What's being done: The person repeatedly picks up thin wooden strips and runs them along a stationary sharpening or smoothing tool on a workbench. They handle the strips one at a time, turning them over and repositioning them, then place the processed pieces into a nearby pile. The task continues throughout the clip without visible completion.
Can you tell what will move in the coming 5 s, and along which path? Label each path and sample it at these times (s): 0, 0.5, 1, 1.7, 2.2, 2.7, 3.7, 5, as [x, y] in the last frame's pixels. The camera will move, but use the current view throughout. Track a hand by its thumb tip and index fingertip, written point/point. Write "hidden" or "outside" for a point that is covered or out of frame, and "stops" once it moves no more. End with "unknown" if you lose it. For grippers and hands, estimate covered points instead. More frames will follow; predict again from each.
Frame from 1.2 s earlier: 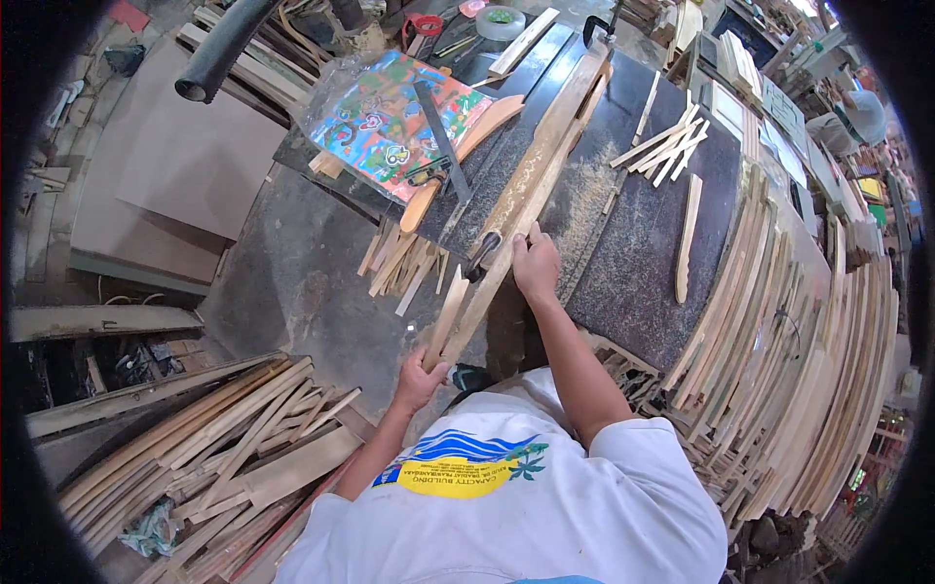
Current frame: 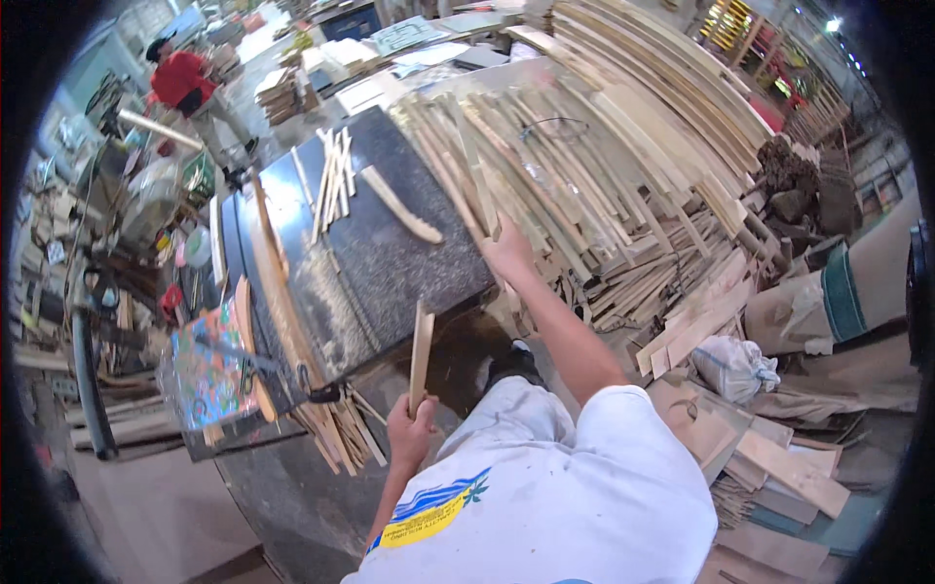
notched wooden push stick: [421, 355] [434, 276] [482, 237] [483, 236] [469, 258] [470, 257] [385, 395] [441, 250]
long thin wooden strip: [476, 168] [506, 172] stops
long thin wooden strip: hidden hidden [608, 159] [519, 161] [526, 160] [521, 164] hidden hidden
bunch of long wooden strips: hidden hidden hidden hidden [533, 236] [533, 236] [533, 236] [545, 208]
left hand: [430, 400]/[430, 397] [444, 318]/[444, 315] [488, 274]/[486, 276] [493, 274]/[492, 277] [483, 290]/[482, 292] [481, 288]/[482, 289] [379, 421]/[394, 416] [493, 242]/[480, 242]
right hand: [486, 239]/[500, 215] [621, 166]/[633, 159] [622, 189]/[629, 187] [540, 189]/[536, 198] [549, 187]/[543, 191] [550, 191]/[552, 184] [440, 340]/[436, 339] [563, 214]/[570, 216]

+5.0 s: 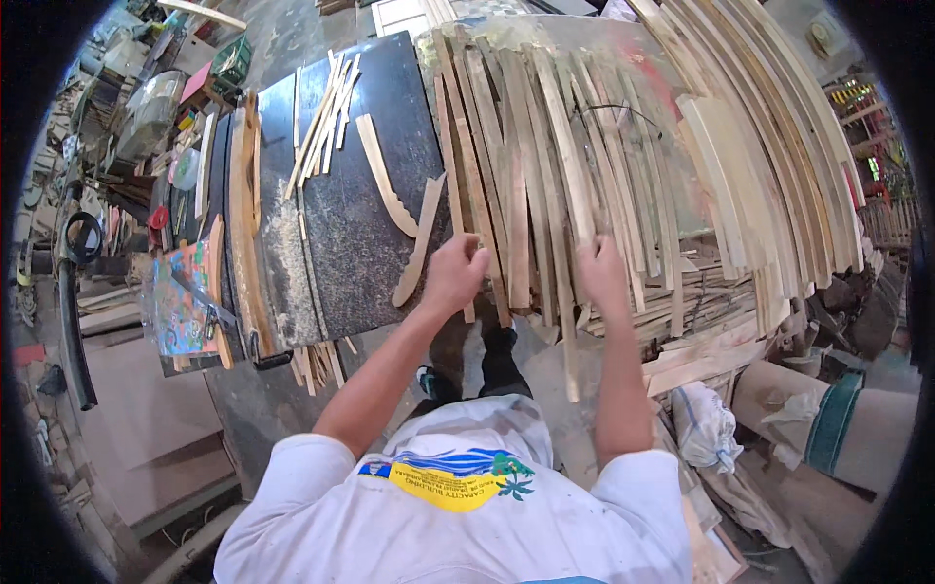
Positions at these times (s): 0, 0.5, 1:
bunch of long wooden strips: [576, 204] [545, 201] [523, 185]
left hand: [481, 254]/[469, 244] [532, 242]/[506, 228] [532, 211]/[523, 216]
right hand: [582, 243]/[592, 243] [539, 245]/[565, 239] [526, 261]/[545, 221]

